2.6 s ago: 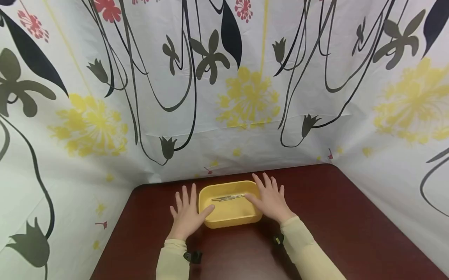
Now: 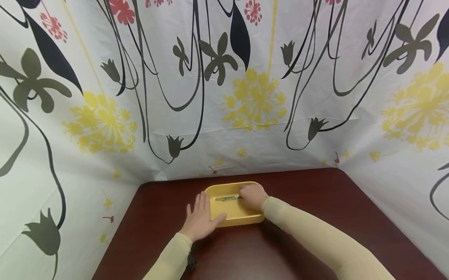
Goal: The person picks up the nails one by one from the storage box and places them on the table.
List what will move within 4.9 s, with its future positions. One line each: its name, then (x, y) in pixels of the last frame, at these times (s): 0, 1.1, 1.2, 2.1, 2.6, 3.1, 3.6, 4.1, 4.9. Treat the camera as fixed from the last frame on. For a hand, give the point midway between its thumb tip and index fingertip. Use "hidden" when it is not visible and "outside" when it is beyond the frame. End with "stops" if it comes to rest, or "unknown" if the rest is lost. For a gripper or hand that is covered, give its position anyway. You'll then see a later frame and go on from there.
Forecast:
thin metal nail: hidden hidden hidden (241, 196) (242, 196) (250, 192) (260, 189) (269, 190) (282, 202)
right hand: (247, 198) (248, 197) (248, 197) (250, 197) (251, 195) (257, 193) (267, 189) (279, 191) (293, 203)

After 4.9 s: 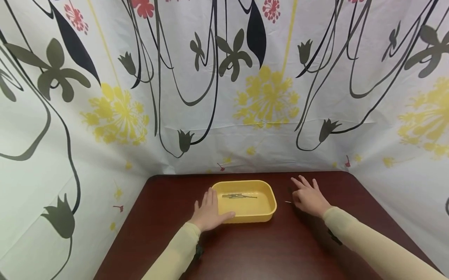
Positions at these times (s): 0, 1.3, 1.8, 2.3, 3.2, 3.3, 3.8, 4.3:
right hand: (301, 205) (294, 198) (282, 189) (264, 187) (253, 192) stops

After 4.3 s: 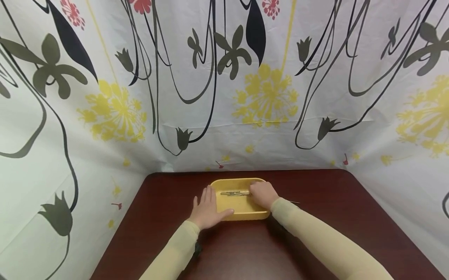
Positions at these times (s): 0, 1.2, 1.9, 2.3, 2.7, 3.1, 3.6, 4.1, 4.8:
thin metal nail: hidden (248, 192) (254, 191) (261, 190) (269, 191) (277, 194) (288, 199) (295, 207) (296, 209)
right hand: (257, 194) (258, 193) (265, 192) (271, 191) (281, 193) (289, 196) (302, 203) (307, 209) (308, 212)

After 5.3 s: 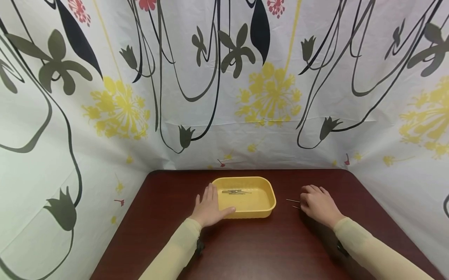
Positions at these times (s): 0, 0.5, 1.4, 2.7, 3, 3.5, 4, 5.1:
right hand: (306, 205) (285, 189) (262, 179) (248, 186) (248, 189) (247, 190) (247, 191) (252, 189)

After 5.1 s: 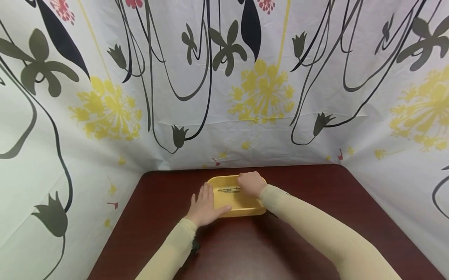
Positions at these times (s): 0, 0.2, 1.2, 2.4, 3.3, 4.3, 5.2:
thin metal nail: hidden (238, 188) (247, 185) (274, 184) (298, 196) (303, 201) (305, 202)
right hand: (247, 187) (249, 187) (255, 184) (286, 189) (310, 198) (314, 206) (310, 201)

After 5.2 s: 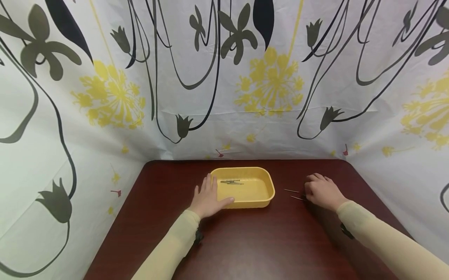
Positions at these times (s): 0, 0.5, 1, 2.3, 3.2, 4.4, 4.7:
right hand: (314, 195) (301, 182) (284, 173) (244, 171) (241, 182) (240, 181) (242, 178)

